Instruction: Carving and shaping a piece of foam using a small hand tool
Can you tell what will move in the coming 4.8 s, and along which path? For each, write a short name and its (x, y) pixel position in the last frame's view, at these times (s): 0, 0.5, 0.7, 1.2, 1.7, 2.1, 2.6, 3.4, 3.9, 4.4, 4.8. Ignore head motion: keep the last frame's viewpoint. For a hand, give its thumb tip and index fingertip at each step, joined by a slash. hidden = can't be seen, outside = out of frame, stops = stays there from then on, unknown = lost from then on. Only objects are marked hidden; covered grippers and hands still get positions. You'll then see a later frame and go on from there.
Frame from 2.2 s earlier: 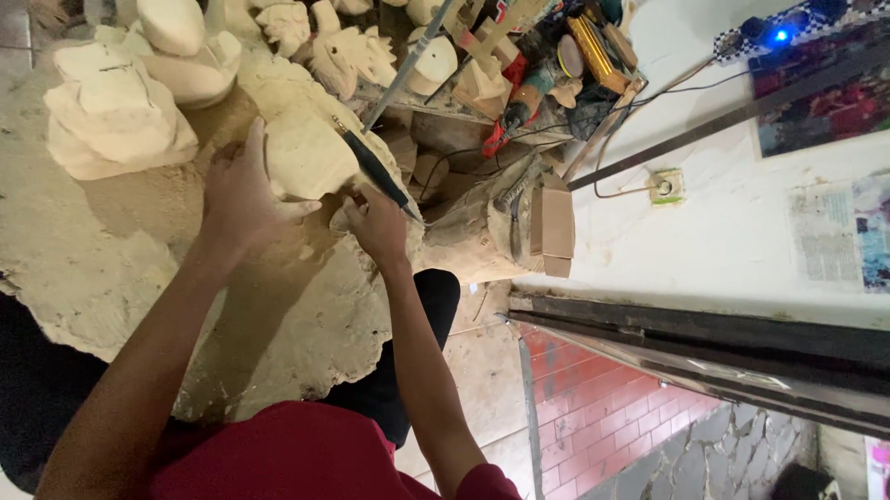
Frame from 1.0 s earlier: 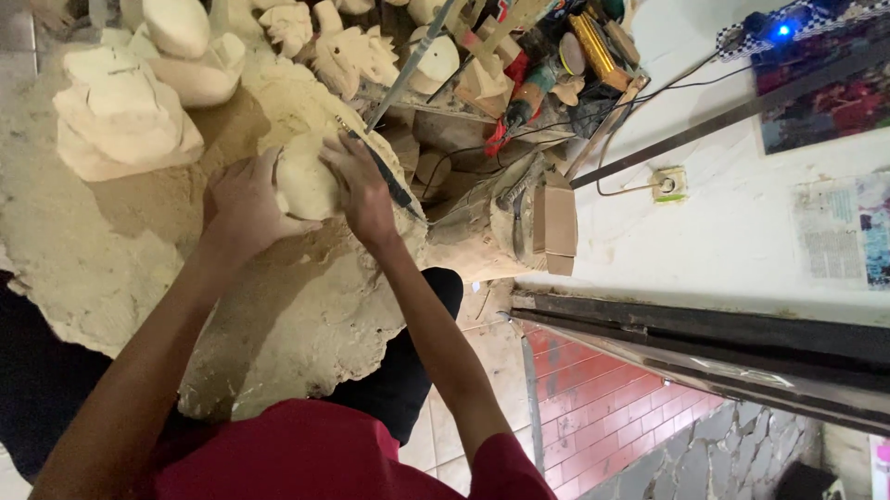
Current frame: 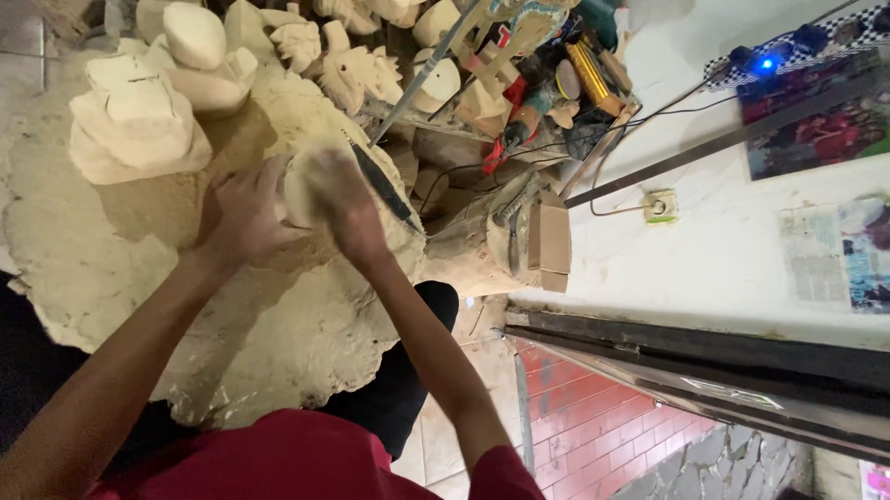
pale carved foam block: (302, 192) (307, 189) (304, 195) (300, 184) (298, 182) (313, 192) (313, 194) (321, 204) (328, 195) stops
small light blue sandpaper piece: hidden hidden hidden hidden (330, 179) (331, 180) (332, 181) (351, 187) (341, 167) (333, 167) (329, 161)
left hand: (312, 236)/(294, 155) (325, 222)/(293, 152) (320, 234)/(291, 165) (326, 234)/(281, 173) (321, 213)/(271, 133) (334, 233)/(303, 157) (323, 226)/(291, 153) (349, 197)/(348, 155) (329, 186)/(350, 154) (316, 174)/(346, 176) (314, 184)/(327, 167)
right hand: (326, 191)/(305, 181) (326, 159)/(318, 145) (327, 185)/(319, 170) (329, 205)/(338, 180) (324, 199)/(311, 188) (349, 188)/(331, 172) (327, 205)/(322, 198) (318, 257)/(358, 226) (341, 229)/(350, 197) (323, 229)/(359, 176) (329, 210)/(359, 178)

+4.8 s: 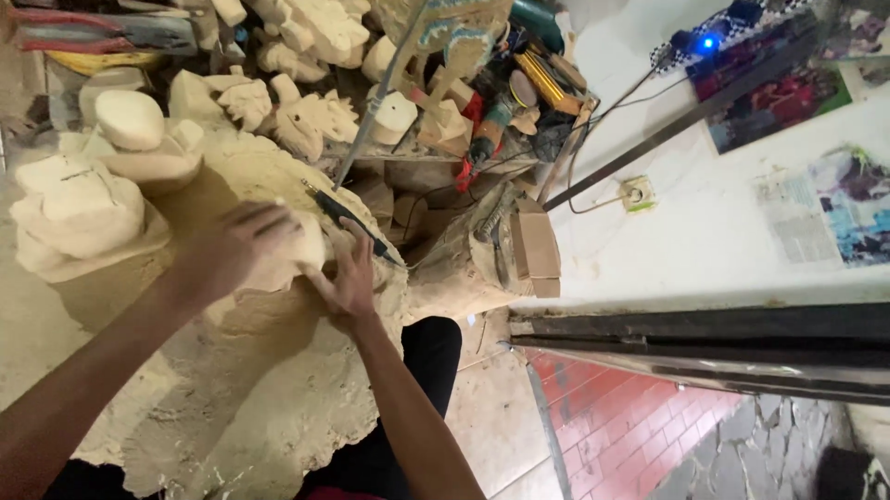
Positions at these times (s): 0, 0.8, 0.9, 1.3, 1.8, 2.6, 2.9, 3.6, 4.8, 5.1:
pale carved foam block: (289, 253) (287, 249) (287, 250) (287, 248) (285, 251) (283, 251) (283, 250) (279, 239) (281, 233) (277, 230)
small light blue sandpaper piece: (290, 218) (278, 207) (277, 206) (276, 204) (283, 211) (276, 208) (270, 203) (270, 199) hidden hidden
left hand: (279, 243)/(290, 224) (285, 238)/(293, 230) (278, 229)/(286, 224) (271, 236)/(287, 230) (296, 246)/(307, 235) (284, 240)/(295, 230) (277, 239)/(288, 227) (284, 233)/(290, 223) (268, 227)/(276, 205) (256, 213)/(263, 191)
right hand: (298, 266)/(323, 229) (334, 243)/(324, 228) (333, 243)/(326, 228) (333, 244)/(325, 230) (331, 245)/(324, 229) (328, 246)/(324, 232) (330, 246)/(326, 235) (315, 253)/(318, 238) (293, 261)/(319, 212) (293, 260)/(316, 215)

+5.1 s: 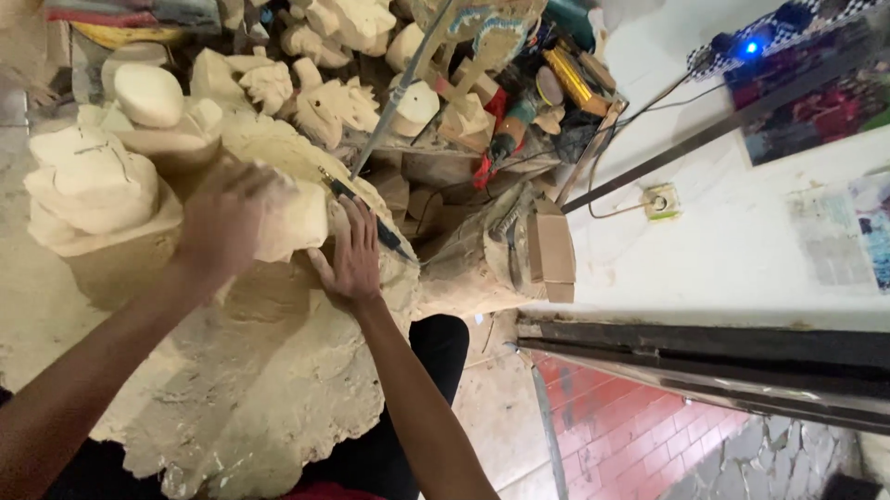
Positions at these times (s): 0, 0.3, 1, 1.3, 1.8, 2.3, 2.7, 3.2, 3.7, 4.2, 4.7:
left hand: (270, 199)/(279, 177) (265, 200)/(279, 183) (283, 192)/(284, 195) (277, 201)/(278, 185) (287, 210)/(289, 192) (295, 202)/(291, 198) (279, 205)/(291, 201) (284, 221)/(300, 216) (298, 224)/(310, 212) (291, 224)/(298, 223) (305, 230)/(310, 219)

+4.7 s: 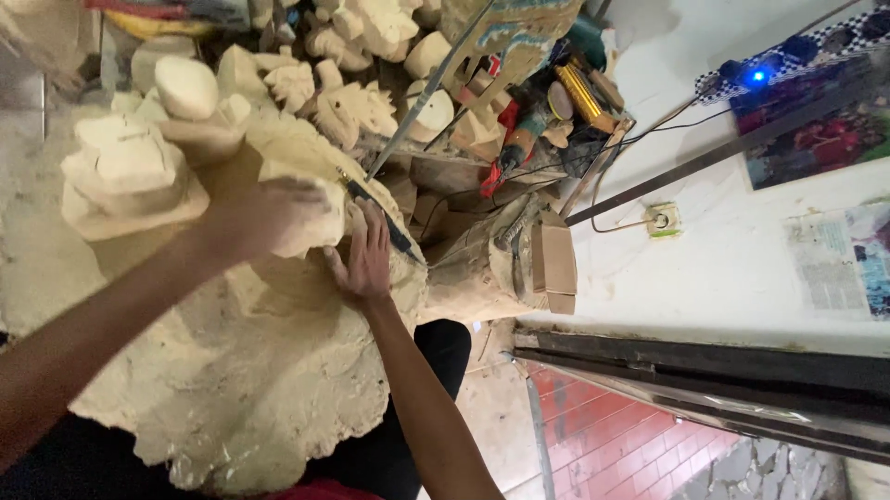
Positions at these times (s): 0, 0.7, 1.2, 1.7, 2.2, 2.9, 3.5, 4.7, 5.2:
left hand: (322, 225)/(327, 215) (305, 193)/(303, 186) (303, 190)/(307, 183) (340, 236)/(342, 203) (316, 221)/(325, 208) (293, 243)/(318, 227) (327, 212)/(326, 197) (304, 200)/(311, 187) (300, 187)/(299, 168)

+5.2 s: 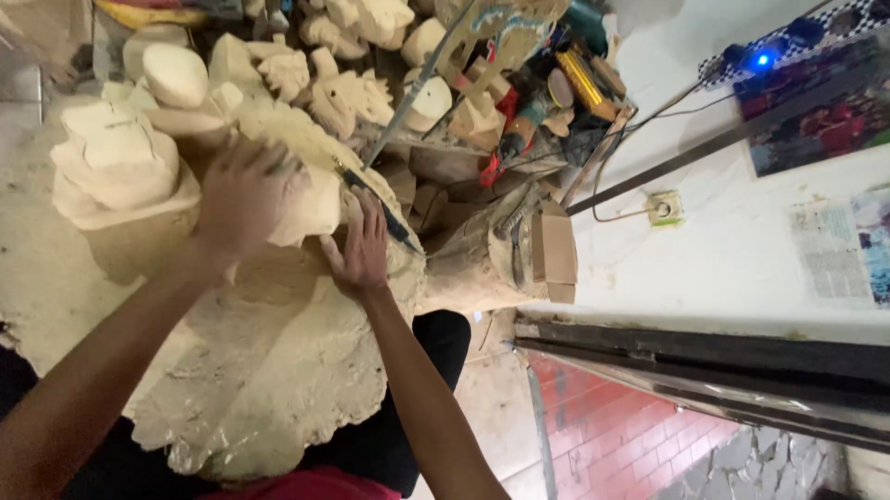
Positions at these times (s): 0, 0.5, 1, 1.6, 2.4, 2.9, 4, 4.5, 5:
left hand: (294, 178)/(293, 159) (319, 205)/(325, 189) (315, 211)/(325, 198) (317, 217)/(329, 197) (302, 187)/(306, 171) (302, 176)/(306, 165) (307, 185)/(312, 164) (312, 203)/(329, 181) (281, 191)/(292, 166)

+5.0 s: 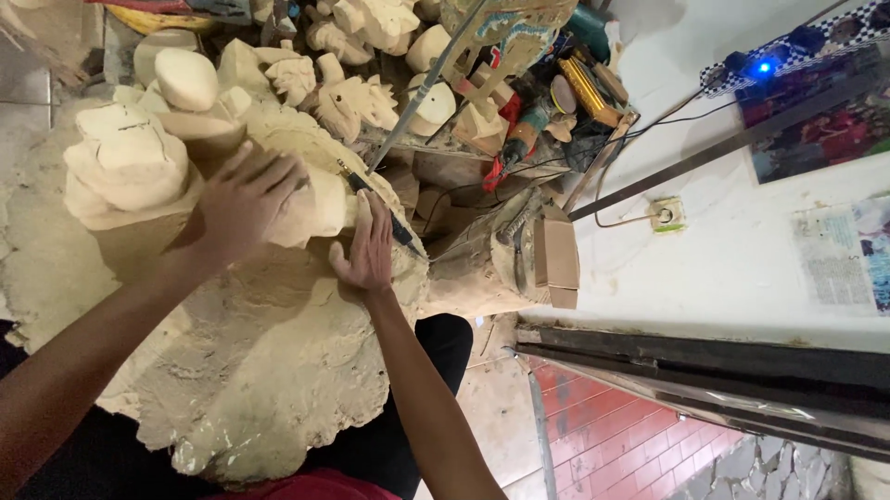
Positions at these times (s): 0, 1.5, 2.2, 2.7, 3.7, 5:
pale carved foam block: (310, 204) (316, 180) (316, 187) (320, 187) (307, 172) (311, 176)
left hand: (287, 195)/(299, 171) (309, 210)/(326, 187) (293, 183)/(307, 155) (293, 184)/(306, 158) (347, 204)/(349, 193) (297, 169)/(311, 149)
right hand: (332, 242)/(359, 192) (328, 219)/(356, 190) (326, 219)/(357, 192) (330, 220)/(359, 191) (324, 220)/(354, 189) (319, 228)/(324, 198)

